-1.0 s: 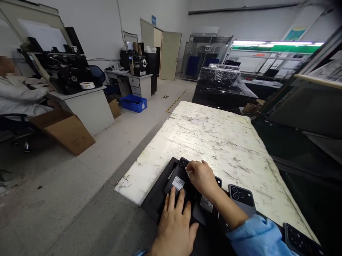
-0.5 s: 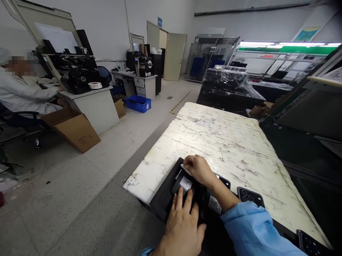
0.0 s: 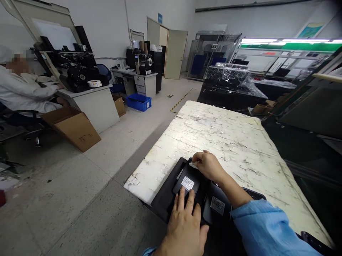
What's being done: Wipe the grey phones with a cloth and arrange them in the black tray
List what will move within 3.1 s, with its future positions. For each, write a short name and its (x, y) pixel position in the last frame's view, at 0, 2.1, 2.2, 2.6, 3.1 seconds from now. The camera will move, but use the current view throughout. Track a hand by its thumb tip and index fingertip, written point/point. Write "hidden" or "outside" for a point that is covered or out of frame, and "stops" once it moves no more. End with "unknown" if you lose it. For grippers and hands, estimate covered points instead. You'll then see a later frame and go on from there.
white cloth: (193, 164) hidden hidden outside (255, 179)
black tray: (220, 231) outside (247, 252) (263, 244) (263, 244)
left hand: (206, 227)/(200, 204) (184, 185)/(174, 182) (182, 187)/(173, 183) (195, 199)/(191, 182) outside

